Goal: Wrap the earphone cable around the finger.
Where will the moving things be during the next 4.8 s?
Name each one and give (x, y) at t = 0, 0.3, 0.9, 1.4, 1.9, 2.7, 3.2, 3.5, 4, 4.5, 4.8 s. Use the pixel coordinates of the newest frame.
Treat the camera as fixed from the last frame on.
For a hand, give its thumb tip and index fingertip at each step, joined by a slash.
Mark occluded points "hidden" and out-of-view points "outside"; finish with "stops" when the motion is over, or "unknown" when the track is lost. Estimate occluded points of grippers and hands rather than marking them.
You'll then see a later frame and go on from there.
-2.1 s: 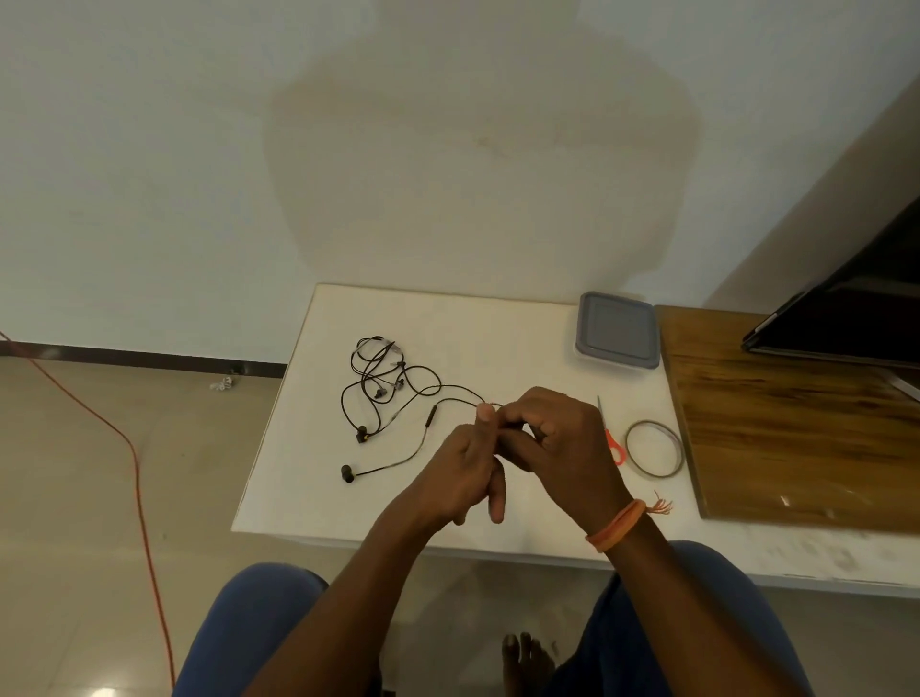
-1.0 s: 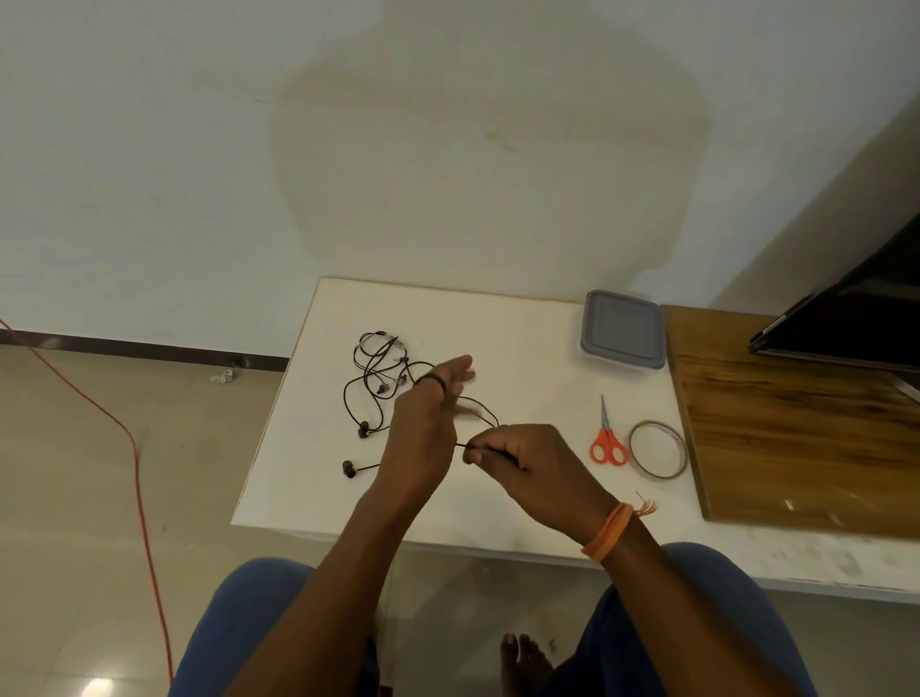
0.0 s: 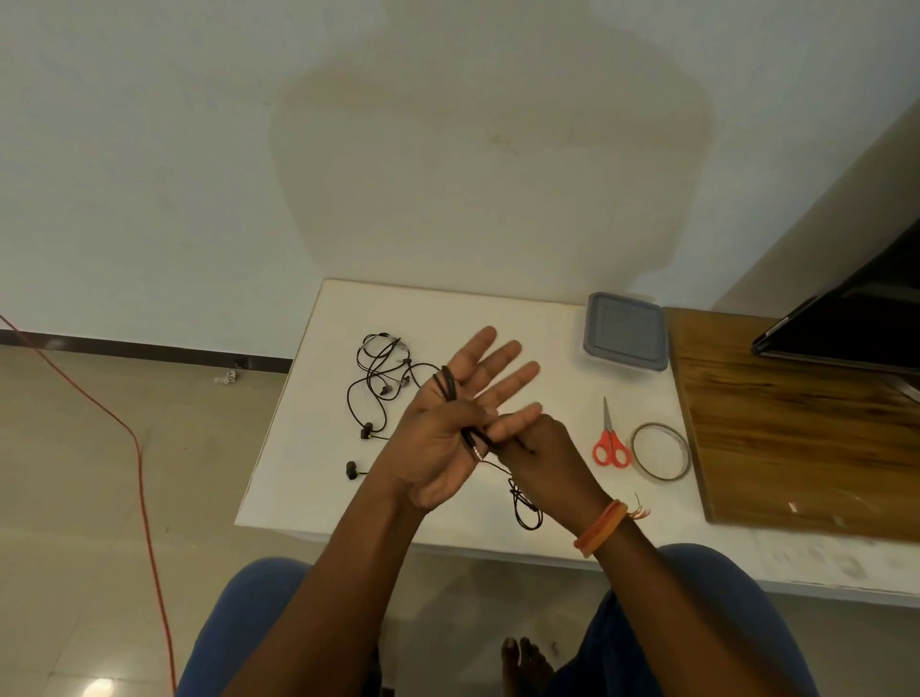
black wired earphones: (471, 438) (462, 444) (487, 458) (474, 434) (501, 460) (468, 422) (465, 436) (490, 448) (462, 453) (430, 425) (433, 400)
left hand: (500, 413)/(507, 337) (447, 412)/(438, 325) (478, 403)/(493, 408) (466, 400)/(490, 383) (517, 439)/(522, 473) (488, 378)/(477, 322) (458, 413)/(468, 353) (530, 438)/(482, 491) (445, 344)/(501, 395) (394, 331)/(447, 358) (388, 322)/(446, 309)
right hand: (477, 426)/(477, 454) (464, 455)/(470, 486) (491, 438)/(486, 443) (483, 428)/(495, 410) (507, 404)/(507, 418) (474, 426)/(479, 459) (496, 434)/(488, 457) (511, 429)/(494, 439) (494, 413)/(487, 429) (515, 405)/(506, 418) (487, 419)/(473, 422)

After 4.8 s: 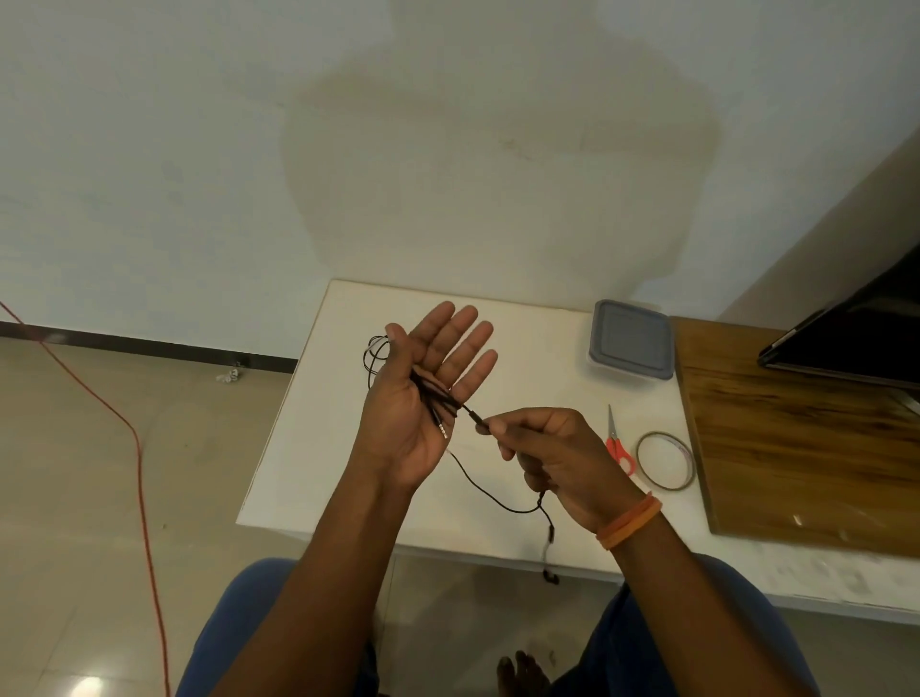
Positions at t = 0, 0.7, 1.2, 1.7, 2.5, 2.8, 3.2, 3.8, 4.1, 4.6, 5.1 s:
black wired earphones: (443, 402) (507, 444) (502, 455) (452, 413) (457, 402) (468, 402) (475, 411) (449, 419) (457, 434) (463, 436) (467, 445)
left hand: (400, 322)/(458, 311) (525, 407)/(518, 458) (545, 449)/(488, 509) (414, 348)/(433, 392) (420, 346)/(451, 382) (447, 361)/(469, 405) (470, 385)/(490, 435) (417, 374)/(445, 412) (468, 435)/(471, 454) (484, 444)/(482, 450) (478, 455)/(470, 460)
right hand: (496, 423)/(481, 425) (511, 465)/(511, 473) (504, 451)/(516, 438) (473, 425)/(451, 435) (490, 414)/(486, 425) (507, 378)/(509, 387) (517, 377)/(506, 380) (499, 441)/(516, 438) (506, 495)/(513, 462) (526, 460)/(521, 454) (489, 445)/(499, 450)

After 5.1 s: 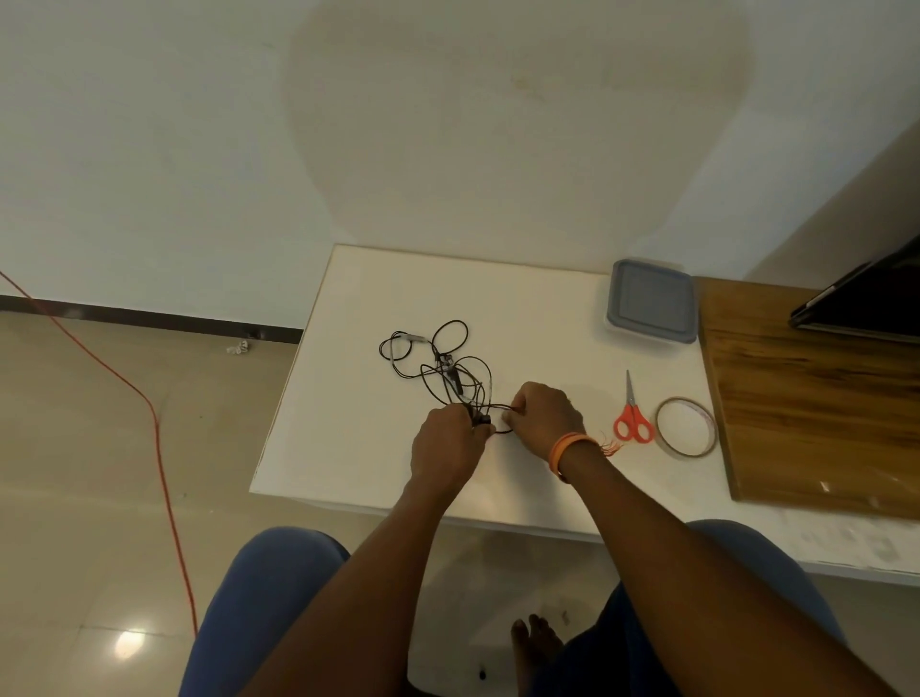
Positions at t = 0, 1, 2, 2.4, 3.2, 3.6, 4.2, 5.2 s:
black wired earphones: (479, 412) (457, 402) (468, 352) (468, 363) (473, 350) (423, 310) (511, 404) (466, 378)
left hand: (490, 422)/(481, 428) (469, 423)/(452, 420) (486, 339)/(476, 348) (482, 360)/(456, 375) (463, 263)/(523, 249) (458, 295)/(442, 255) (564, 397)/(561, 467) (436, 291)/(526, 340)
right hand: (501, 412)/(511, 417) (501, 401)/(515, 407) (481, 396)/(490, 313) (501, 373)/(490, 371) (504, 347)/(502, 373) (469, 381)/(459, 403) (518, 390)/(515, 388) (495, 366)/(471, 357)

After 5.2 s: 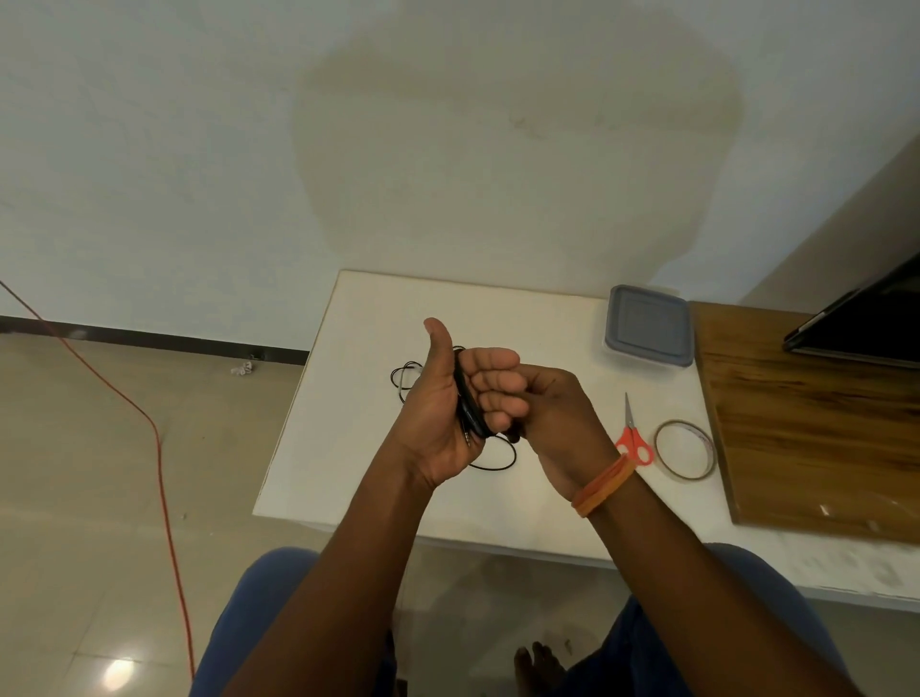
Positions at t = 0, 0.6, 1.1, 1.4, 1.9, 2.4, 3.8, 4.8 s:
black wired earphones: (469, 402) (477, 383) (475, 383) (477, 381) (491, 374) (465, 377) (480, 377) (494, 396)
left hand: (439, 319)/(526, 366) (457, 293)/(491, 379) (456, 307)/(488, 405) (430, 302)/(468, 379) (463, 326)/(497, 349) (443, 332)/(481, 348) (473, 339)/(489, 373) (472, 352)/(466, 341)
right hand: (497, 391)/(473, 382) (510, 367)/(496, 338) (496, 363)/(475, 349) (495, 364)/(478, 345) (485, 365)/(476, 334) (467, 386)/(452, 366) (484, 388)/(467, 368) (508, 401)/(510, 408)

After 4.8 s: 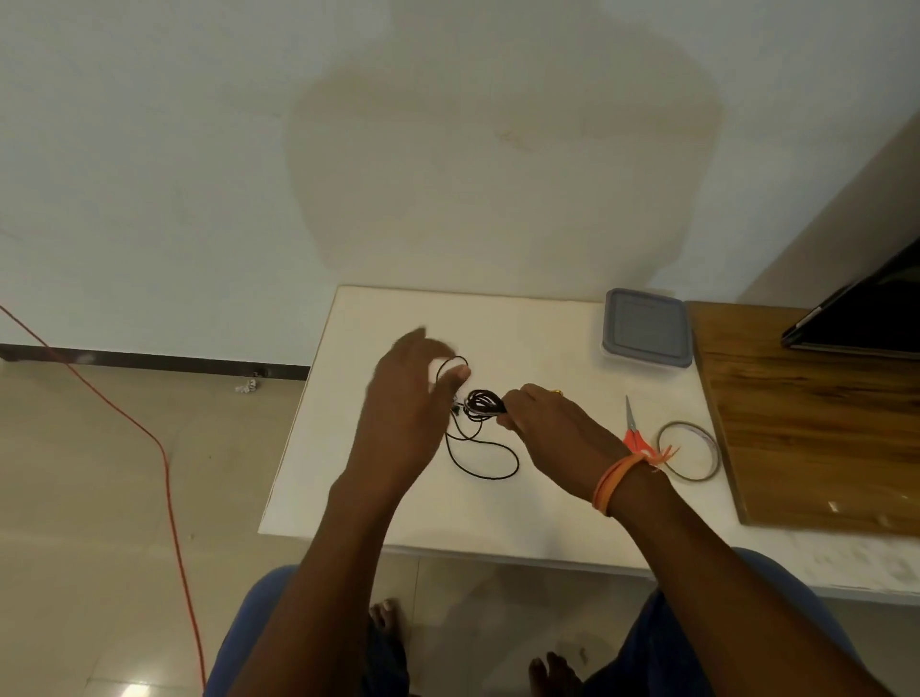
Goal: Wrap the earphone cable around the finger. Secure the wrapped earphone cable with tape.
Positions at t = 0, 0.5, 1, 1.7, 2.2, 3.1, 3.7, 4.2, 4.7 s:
black wired earphones: (492, 405) (551, 463) (593, 483) (599, 466) (570, 447) (578, 435) (506, 413) (449, 410) (465, 413)
roll of clear tape: (687, 451) (687, 451) (687, 451) (687, 451) (689, 450) (692, 410) (568, 473) (539, 503) (551, 522)
left hand: (467, 362)/(460, 352) (550, 466)/(547, 403) (572, 471)/(560, 469) (580, 437)/(574, 474) (551, 431)/(547, 469) (552, 427)/(555, 467) (475, 437)/(520, 458) (427, 431)/(472, 455) (442, 435)/(485, 464)
right hand: (506, 410)/(509, 416) (544, 452)/(557, 484) (573, 465)/(589, 501) (580, 432)/(567, 469) (693, 432)/(692, 427) (694, 412)/(692, 412) (596, 435)/(569, 442) (605, 466)/(578, 486) (597, 499)/(601, 462)

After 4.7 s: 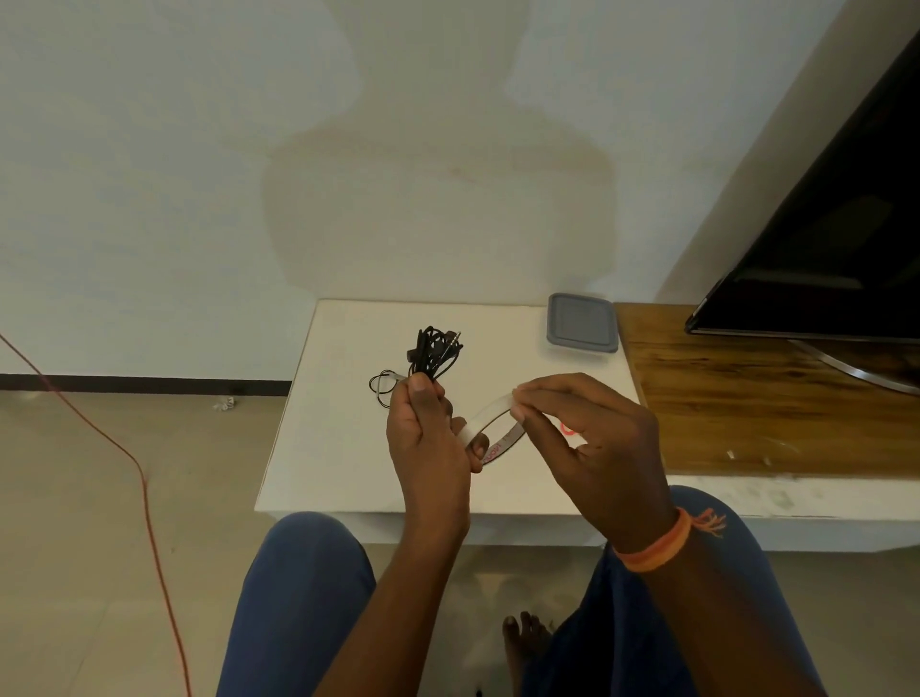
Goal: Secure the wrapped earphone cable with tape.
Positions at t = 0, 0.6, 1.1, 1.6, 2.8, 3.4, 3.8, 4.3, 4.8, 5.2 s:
black wired earphones: (431, 358) (447, 365) (469, 392) (459, 393) (484, 381) (470, 381) (474, 392) (474, 359) (483, 337) (483, 347)
roll of clear tape: (494, 430) (504, 428) (509, 443) (501, 448) (493, 445) (488, 437) (493, 449) (506, 419) (493, 434) (513, 422)
left hand: (416, 374)/(447, 394) (438, 381)/(457, 390) (453, 402)/(473, 425) (444, 406)/(464, 429) (470, 383)/(482, 407) (460, 390)/(470, 402) (463, 396)/(472, 418) (458, 363)/(477, 389) (467, 344)/(479, 374) (469, 372)/(486, 379)
right hand: (523, 406)/(524, 383) (577, 385)/(568, 385) (596, 363)/(587, 369) (543, 368)/(536, 368) (535, 380)/(528, 380) (582, 367)/(580, 365) (548, 363)/(543, 363) (535, 364)/(530, 364) (517, 385)/(514, 384) (526, 377)/(520, 375)

